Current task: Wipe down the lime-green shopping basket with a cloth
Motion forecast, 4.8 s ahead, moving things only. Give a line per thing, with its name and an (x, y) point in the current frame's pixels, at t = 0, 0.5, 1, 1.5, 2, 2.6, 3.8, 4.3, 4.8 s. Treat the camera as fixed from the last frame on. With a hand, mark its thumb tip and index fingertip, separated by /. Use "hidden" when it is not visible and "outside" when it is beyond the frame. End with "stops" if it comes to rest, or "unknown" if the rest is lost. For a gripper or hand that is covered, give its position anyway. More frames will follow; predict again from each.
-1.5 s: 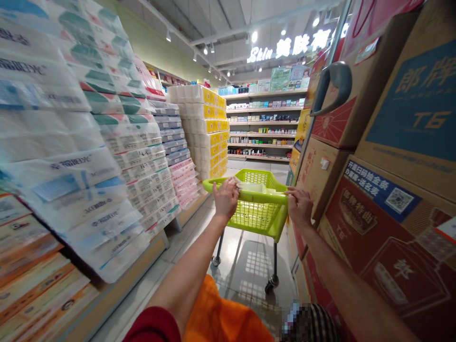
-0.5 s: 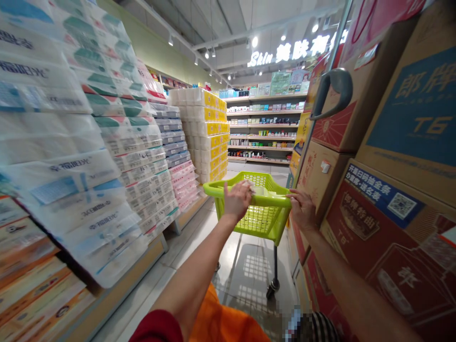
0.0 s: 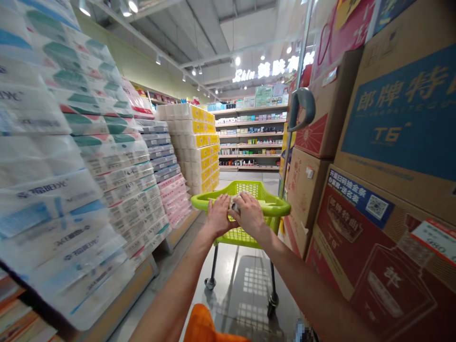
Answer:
small whitish cloth: (236, 205) (259, 206) (253, 199) (257, 198) (277, 198) (269, 199) (263, 200) (240, 199) (259, 197)
left hand: (236, 220)/(231, 197) (237, 211)/(234, 198) (241, 211)/(236, 198) (239, 212)/(235, 199) (239, 213)/(234, 200) (244, 213)/(237, 200) (246, 213)/(239, 200) (236, 212)/(228, 200) (260, 203)/(259, 195)
right hand: (230, 208)/(230, 201) (261, 210)/(256, 205) (259, 214)/(250, 208) (257, 209)/(253, 203) (274, 204)/(269, 199) (270, 207)/(265, 201) (266, 206)/(260, 200) (244, 210)/(237, 206) (263, 206)/(265, 187)

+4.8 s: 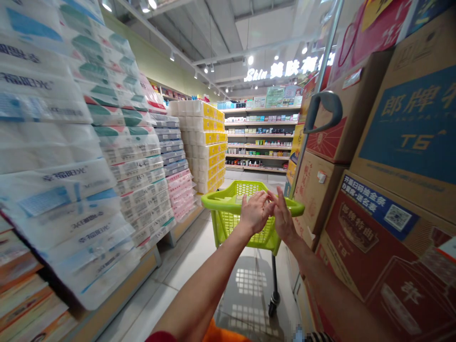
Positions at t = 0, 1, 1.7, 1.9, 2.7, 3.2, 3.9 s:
small whitish cloth: (269, 198) (256, 200) (231, 197) (251, 200) (264, 201) (243, 198) (235, 197)
left hand: (270, 203)/(269, 196) (252, 208)/(254, 201) (233, 203)/(234, 197) (250, 208)/(252, 201) (264, 210)/(264, 202) (248, 204)/(247, 197) (231, 200)/(233, 195)
right hand: (273, 207)/(276, 188) (280, 216)/(275, 206) (279, 219)/(275, 209) (282, 219)/(276, 209) stops

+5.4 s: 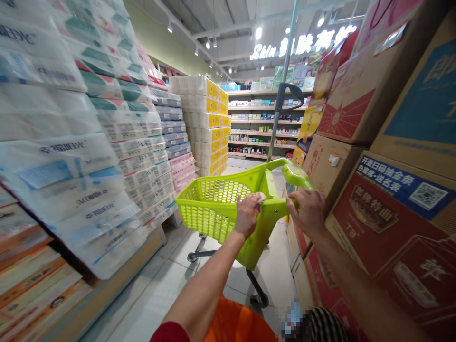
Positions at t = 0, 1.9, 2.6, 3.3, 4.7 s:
lime-green shopping basket cart: (237, 209) (248, 221) (238, 217) (238, 219) (246, 216)
small whitish cloth: (259, 199) (286, 227) (302, 216) (272, 244) (190, 236)
left hand: (253, 204)/(257, 198) (282, 223)/(294, 217) (244, 229)/(243, 208) (237, 236)/(238, 215) (190, 242)/(192, 235)
right hand: (290, 198)/(290, 200) (277, 236)/(281, 214) (296, 230)/(287, 216) (272, 251)/(258, 244) (196, 244)/(187, 236)

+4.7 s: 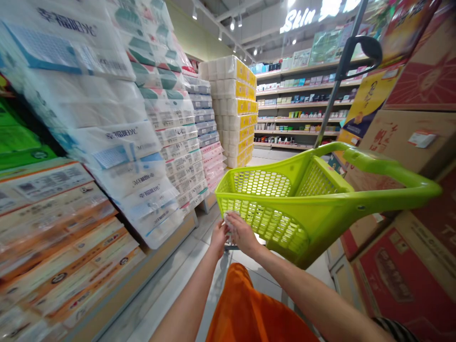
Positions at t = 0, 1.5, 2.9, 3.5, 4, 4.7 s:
small whitish cloth: (229, 219) (276, 200) (356, 201) (353, 196) (410, 174) (350, 181)
left hand: (228, 225)/(229, 219) (256, 232)/(253, 216) (289, 235)/(289, 218) (284, 218)/(282, 196) (288, 217)/(286, 194) (293, 219)/(287, 193)
right hand: (235, 228)/(225, 219) (282, 224)/(268, 212) (349, 228)/(336, 211) (364, 214)/(344, 199) (395, 188)/(380, 171) (345, 191)/(330, 184)

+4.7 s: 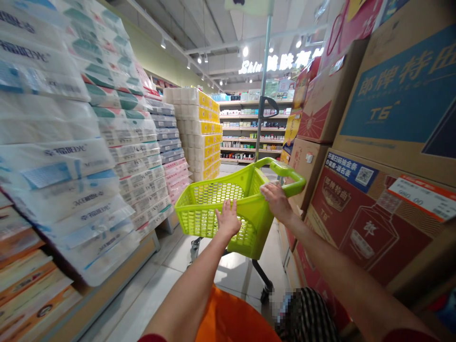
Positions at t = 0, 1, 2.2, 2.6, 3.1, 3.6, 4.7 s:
lime-green shopping basket cart: (228, 207) (233, 209) (241, 205) (239, 205) (236, 204) (235, 207) (234, 207)
small whitish cloth: (269, 187) (269, 191) (192, 212) (209, 208) (239, 210) (252, 225) (287, 180)
left hand: (237, 221)/(234, 201) (229, 226)/(227, 206) (187, 242)/(182, 223) (192, 238)/(188, 219) (220, 230)/(218, 209) (235, 223)/(234, 203) (239, 223)/(238, 204)
right hand: (267, 195)/(259, 190) (264, 209)/(257, 198) (195, 232)/(186, 224) (210, 231)/(202, 224) (239, 226)/(229, 216) (252, 229)/(243, 221) (281, 187)/(272, 182)

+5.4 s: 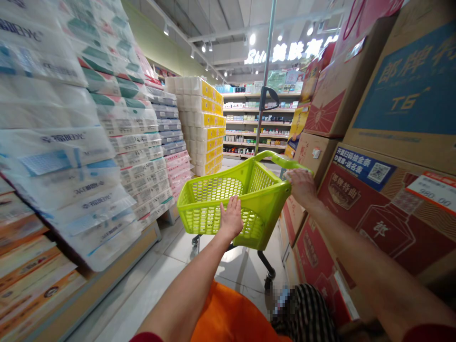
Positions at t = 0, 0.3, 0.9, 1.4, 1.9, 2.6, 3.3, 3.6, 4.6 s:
lime-green shopping basket cart: (235, 201) (232, 200) (232, 196) (233, 192) (235, 190) (237, 191) (238, 190) (235, 191) (239, 194)
small whitish cloth: (294, 174) (282, 181) (291, 172) (294, 168) (298, 167) (266, 177) (248, 186) (232, 191) (192, 197)
left hand: (239, 220)/(240, 200) (240, 218)/(240, 201) (241, 215)/(240, 197) (240, 209)/(238, 194) (239, 209)/(240, 194) (246, 196)/(244, 185) (248, 193)/(252, 188) (233, 196)/(240, 190) (196, 205)/(201, 198)
right hand: (289, 181)/(283, 176) (280, 186)/(274, 182) (291, 174)/(288, 170) (296, 169)/(295, 164) (295, 173)/(292, 170) (265, 187)/(261, 176) (277, 184)/(273, 177) (276, 185)/(272, 178) (256, 200)/(251, 189)

